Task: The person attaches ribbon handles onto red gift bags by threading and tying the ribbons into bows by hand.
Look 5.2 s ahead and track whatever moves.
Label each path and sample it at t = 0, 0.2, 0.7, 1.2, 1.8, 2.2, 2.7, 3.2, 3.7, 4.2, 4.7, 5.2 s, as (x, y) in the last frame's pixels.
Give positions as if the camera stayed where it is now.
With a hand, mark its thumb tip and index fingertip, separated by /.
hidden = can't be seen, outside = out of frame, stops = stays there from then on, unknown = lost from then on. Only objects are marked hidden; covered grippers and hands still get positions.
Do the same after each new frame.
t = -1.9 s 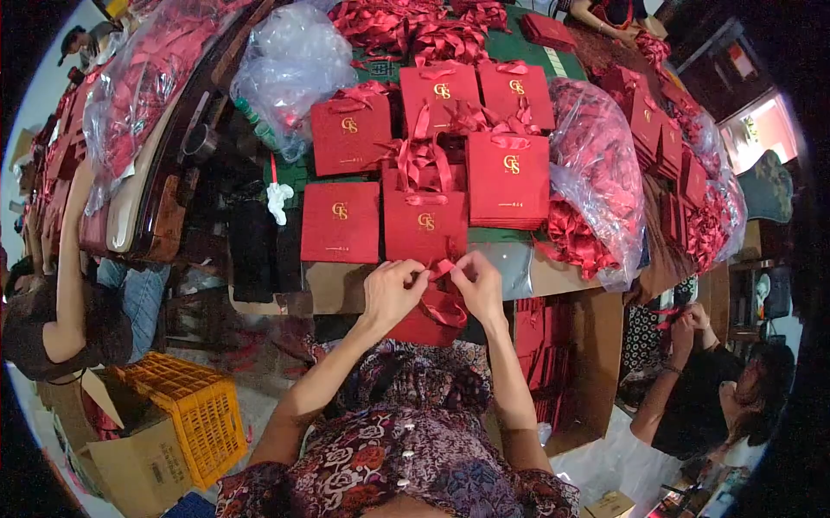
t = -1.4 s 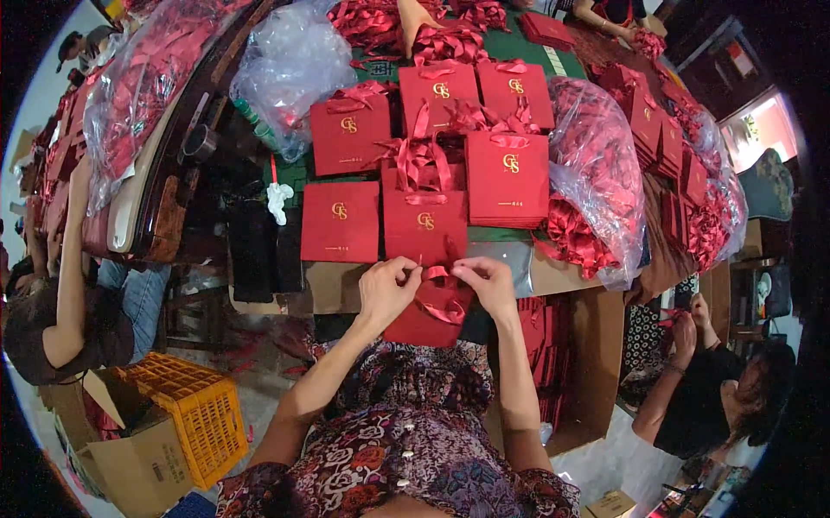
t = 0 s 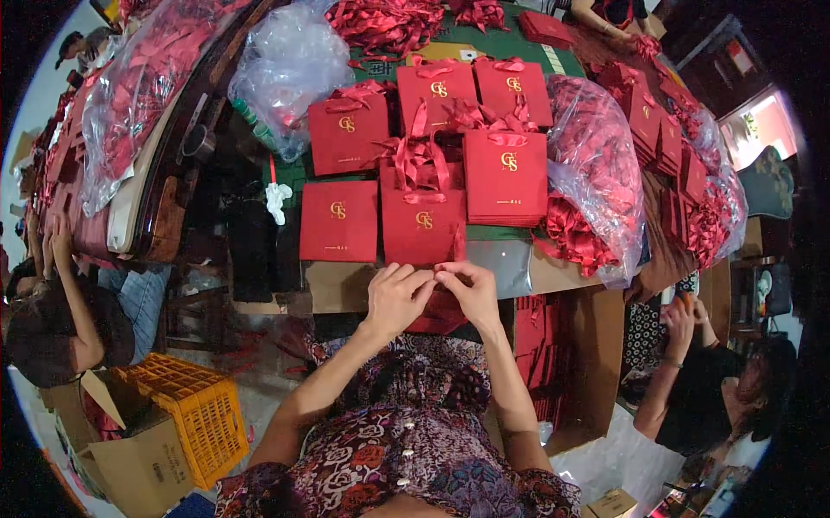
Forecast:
red gift bag with gold logo: (436, 306) (437, 306) (431, 309) (414, 328) (406, 343) (402, 234) (419, 218) (423, 195) (421, 196) (424, 197) (423, 195) (425, 188)
red satin ribbon: (456, 249) (457, 248) (449, 259) (442, 261) (418, 277) (402, 185) (419, 183) hidden hidden hidden hidden hidden
left hand: (431, 282)/(429, 276) (433, 281)/(431, 272) (423, 310)/(420, 280) (400, 322)/(398, 291) (400, 333)/(394, 296) (391, 226)/(367, 198) (412, 245)/(401, 205) (406, 236)/(415, 208) (401, 243)/(413, 204) (403, 238)/(415, 199) (402, 237)/(416, 196) (404, 233)/(417, 191)
right hand: (440, 275)/(439, 268) (446, 270)/(442, 268) (456, 244)/(453, 246) (470, 228)/(470, 228) (438, 259)/(434, 253) (462, 243)/(469, 227) (434, 260)/(434, 231) (437, 238)/(435, 208) (430, 242)/(433, 209) (438, 239)/(436, 207) (439, 239)/(437, 208) (434, 229)/(436, 198)

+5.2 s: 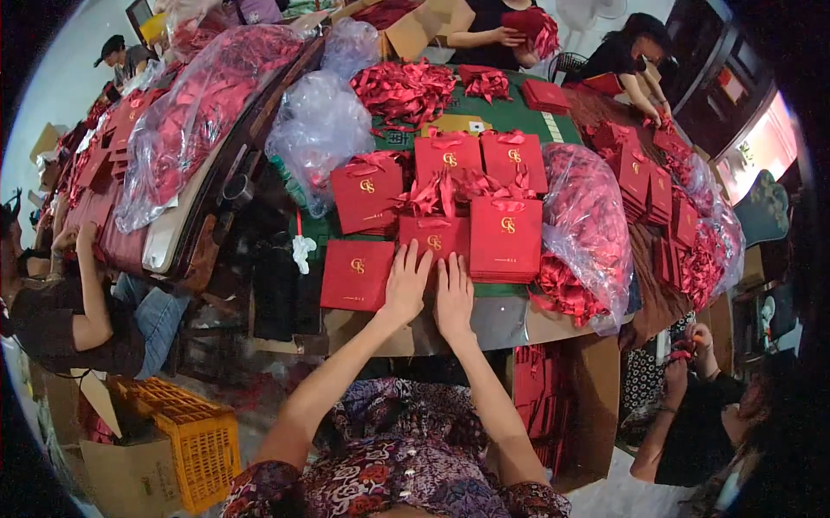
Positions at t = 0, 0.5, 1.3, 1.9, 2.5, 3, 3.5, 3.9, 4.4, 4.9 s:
red gift bag with gold logo: (434, 250) (432, 261) stops
red gift bag with gold logo: (357, 275) (357, 275) (360, 282) (376, 333) (420, 347) (420, 353) (422, 352) (424, 355) (422, 354) (415, 349)
red satin ribbon: hidden hidden hidden hidden (480, 345) (435, 338) (432, 337) (434, 335) (436, 346) (437, 350)
left hand: (413, 290)/(426, 252) (416, 299)/(426, 260) (358, 265)/(349, 246) (362, 311)/(360, 305) (415, 328)/(414, 321) (421, 334)/(423, 326) (422, 336)/(426, 330) (421, 338)/(424, 332) (420, 342)/(422, 339) (417, 352)/(429, 346)
right hand: (441, 286)/(444, 259) (444, 295)/(443, 269) (494, 325)/(497, 315) (519, 302)/(525, 300) (416, 370)/(425, 363) (439, 337)/(443, 334) (435, 340)/(441, 337) (435, 337)/(440, 329) (440, 340)/(441, 333) (446, 342)/(440, 335)

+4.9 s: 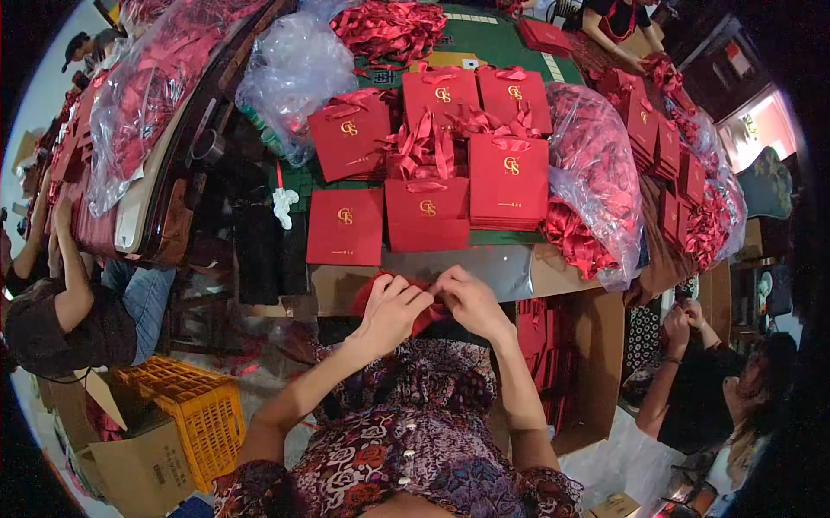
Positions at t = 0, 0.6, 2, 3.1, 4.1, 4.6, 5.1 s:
red gift bag with gold logo: (412, 306) (416, 312) (422, 276) (407, 279) (410, 294) (419, 310) (426, 318)
red satin ribbon: (437, 306) (437, 312) (444, 290) (437, 246) (419, 263) (420, 277) (440, 309)
left hand: (415, 309)/(428, 302) (427, 318)/(426, 309) (409, 314)/(408, 306) (395, 261)/(392, 242) (400, 266)/(401, 260) (411, 286)/(408, 278) (416, 295)/(407, 292)
right hand: (446, 296)/(439, 289) (437, 291)/(437, 292) (471, 255)/(470, 252) (418, 271)/(424, 268) (413, 270)/(422, 261) (422, 276)/(423, 274) (426, 264)/(426, 261)

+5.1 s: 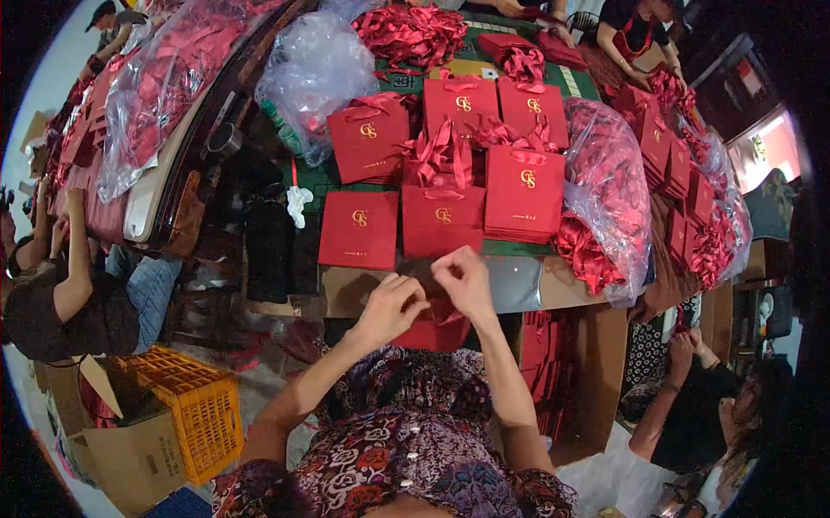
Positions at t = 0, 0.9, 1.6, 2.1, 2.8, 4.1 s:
red gift bag with gold logo: (433, 324) (423, 318) (422, 327) (425, 325) (424, 301) (415, 312)
red satin ribbon: (447, 316) (428, 276) (447, 299) (452, 307) (442, 301) (421, 247)
left hand: (424, 301)/(416, 297) (417, 278)/(409, 270) (424, 279)/(419, 275) (430, 277)/(426, 274) (399, 296)/(376, 267) (397, 340)/(419, 316)
right hand: (435, 270)/(435, 268) (437, 281)/(441, 274) (443, 278)/(454, 276) (448, 276)/(448, 270) (464, 268)/(461, 268) (536, 258)/(545, 252)

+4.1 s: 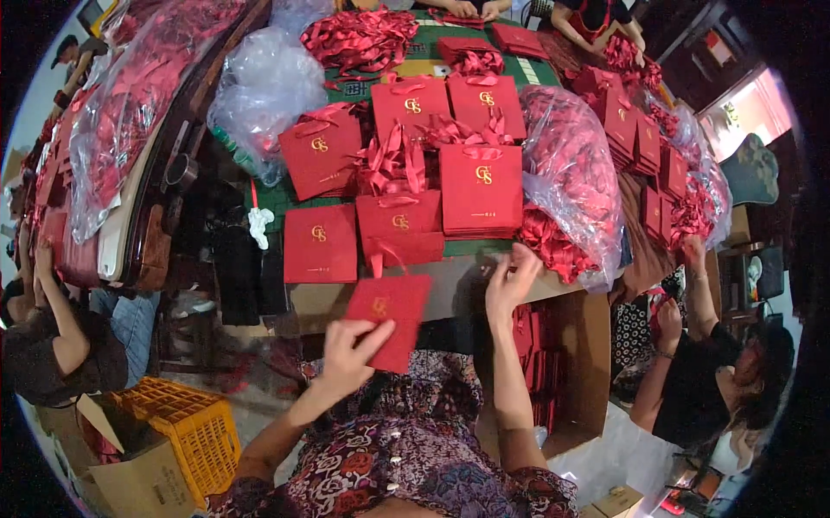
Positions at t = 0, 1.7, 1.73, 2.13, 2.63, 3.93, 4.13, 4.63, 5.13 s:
red gift bag with gold logo: (385, 321) (400, 308) (400, 309) (405, 310) (408, 313) (405, 323) (405, 323) (408, 322) (391, 312)
red satin ribbon: (385, 255) (389, 263) (388, 263) (388, 260) (393, 269) (390, 279) (391, 280) (394, 282) (401, 278)
red satin ribbon: hidden (428, 279) (428, 279) (420, 299) (421, 295) (418, 306) (415, 302) (414, 308) (418, 312)
left hand: (372, 350)/(389, 325) (413, 308)/(416, 292) (412, 306)/(416, 289) (404, 295)/(402, 274) (403, 297)/(409, 285) (399, 303)/(405, 291) (402, 305)/(410, 291) (399, 312)/(406, 302) (397, 316)/(412, 303)
right hand: (506, 254)/(515, 247) (426, 279)/(436, 275) (426, 279)/(436, 275) (428, 285)/(433, 283) (424, 293)/(429, 292) (424, 305)/(427, 302) (421, 306)/(427, 301) (415, 308)/(426, 296) (422, 298)/(420, 295)

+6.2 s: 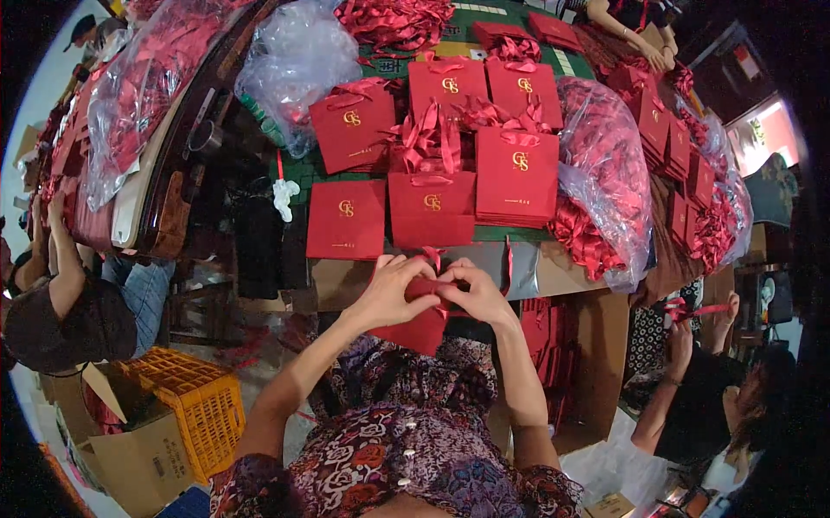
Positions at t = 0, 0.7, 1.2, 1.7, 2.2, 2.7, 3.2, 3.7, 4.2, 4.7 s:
red gift bag with gold logo: (412, 313) (417, 302) (424, 292) (433, 289) (439, 287) (436, 290) (430, 297) (424, 295) (423, 297) (428, 308)
red satin ribbon: (429, 255) (425, 257) (424, 247) (425, 238) (435, 240) (432, 246) (432, 247) (430, 248) (431, 247) (424, 260)
red satin ribbon: (446, 308) (460, 304) (453, 288) (454, 285) (452, 296) (479, 267) (480, 264) (476, 268) (476, 267) (438, 287)
left hand: (434, 298)/(429, 280) (434, 301)/(429, 292) (433, 284)/(426, 275) (437, 266)/(437, 249) (417, 315)/(421, 306) (414, 289)/(416, 266) (421, 275)/(424, 254) (419, 269)/(420, 261) (415, 274)/(416, 268) (420, 291)/(420, 283)
right hand: (439, 292)/(437, 284) (441, 287)/(438, 285) (465, 249)/(467, 249) (450, 265)/(450, 262) (480, 257)/(479, 258) (426, 296)/(429, 283) (441, 274)/(446, 271) (427, 278)/(437, 275) (430, 281)/(434, 272) (437, 283)/(435, 282)

